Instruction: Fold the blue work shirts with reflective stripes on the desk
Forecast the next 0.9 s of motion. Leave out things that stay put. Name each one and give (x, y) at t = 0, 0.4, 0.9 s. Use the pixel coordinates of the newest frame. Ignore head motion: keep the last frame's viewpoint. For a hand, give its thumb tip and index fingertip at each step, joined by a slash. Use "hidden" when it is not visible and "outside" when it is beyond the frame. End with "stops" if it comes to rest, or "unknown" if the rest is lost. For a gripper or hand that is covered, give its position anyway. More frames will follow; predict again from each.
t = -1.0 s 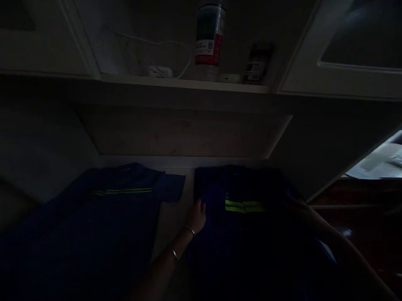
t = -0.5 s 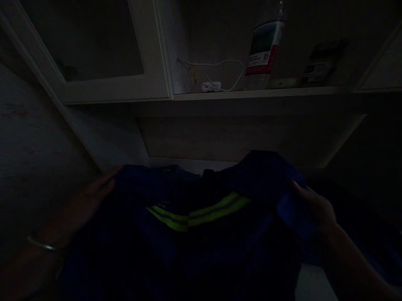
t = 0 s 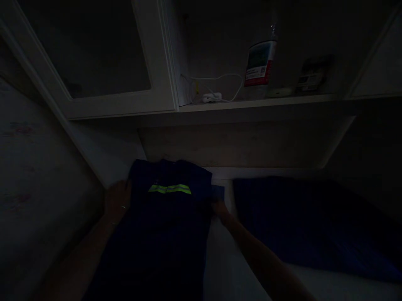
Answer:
navy shirt with wide reflective stripe: (165, 222) (163, 225) (172, 216)
left hand: (130, 191)/(131, 182) (183, 267)/(186, 252) (225, 249)/(228, 248)

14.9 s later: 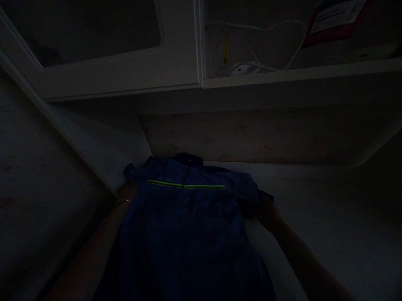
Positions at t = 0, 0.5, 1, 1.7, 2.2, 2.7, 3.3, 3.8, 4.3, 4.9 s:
blue work shirt with thin reflective stripe: (185, 230) (188, 253) (175, 274) (181, 240) (178, 236) (173, 233) (178, 233) (179, 247) stops
left hand: (134, 180)/(137, 186) (137, 294)/(137, 295) (62, 271)/(71, 260) (179, 224)/(177, 214) (178, 223)/(177, 215) (177, 223)/(177, 215) (176, 222)/(177, 215) (178, 223)/(177, 215) outside outside
right hand: (254, 199)/(250, 194) (250, 300)/outside outside (225, 245)/(221, 229) (204, 180)/(202, 182) (176, 182)/(180, 181) (193, 162)/(195, 156) (293, 245)/(290, 237) (328, 275)/(314, 259) (325, 274)/(312, 258)

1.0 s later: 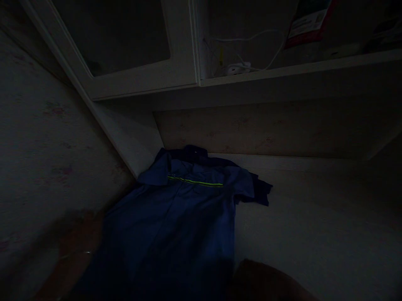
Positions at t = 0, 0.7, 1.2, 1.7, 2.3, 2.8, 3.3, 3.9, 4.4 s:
blue work shirt with thin reflective stripe: (179, 230) (185, 211) (182, 206) (179, 206) (183, 204) (183, 214) stops
left hand: (102, 220)/(106, 215) (184, 201)/(183, 194) (183, 200)/(183, 195) (182, 200)/(183, 195) (182, 199)/(183, 194) (183, 199)/(183, 194) (258, 270)/(263, 273) (254, 276)/(261, 276) (254, 275)/(262, 276)
right hand: (226, 294)/outside (221, 218)/(219, 207) (206, 165)/(204, 168) (183, 168)/(186, 168) (197, 151)/(200, 146) (282, 222)/(280, 216) (310, 247)/(301, 236) stops

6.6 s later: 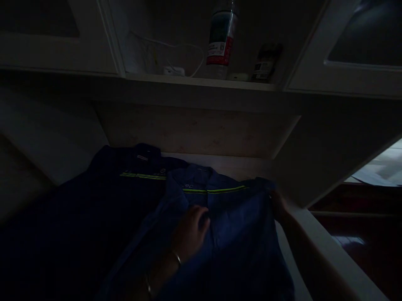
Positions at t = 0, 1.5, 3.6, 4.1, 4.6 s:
blue work shirt with thin reflective stripe: (210, 234) (203, 236) (209, 231) (209, 221) (215, 218)
left hand: (207, 221)/(208, 213) (142, 183)/(139, 182) (179, 193)/(181, 187) (194, 164)/(190, 162) (194, 164)/(193, 163)
right hand: (269, 189)/(264, 188) (223, 215)/(222, 208) unknown

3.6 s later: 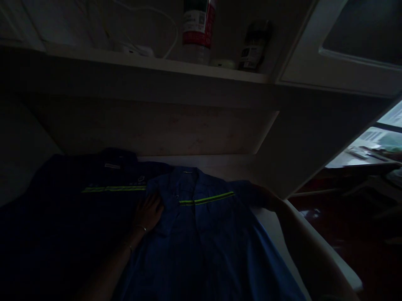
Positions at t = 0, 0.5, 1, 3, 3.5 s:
blue work shirt with thin reflective stripe: (200, 242) (198, 232) (203, 234) hidden hidden
left hand: (162, 205)/(164, 196) (178, 167)/(173, 166) (177, 167)/(176, 166) unknown

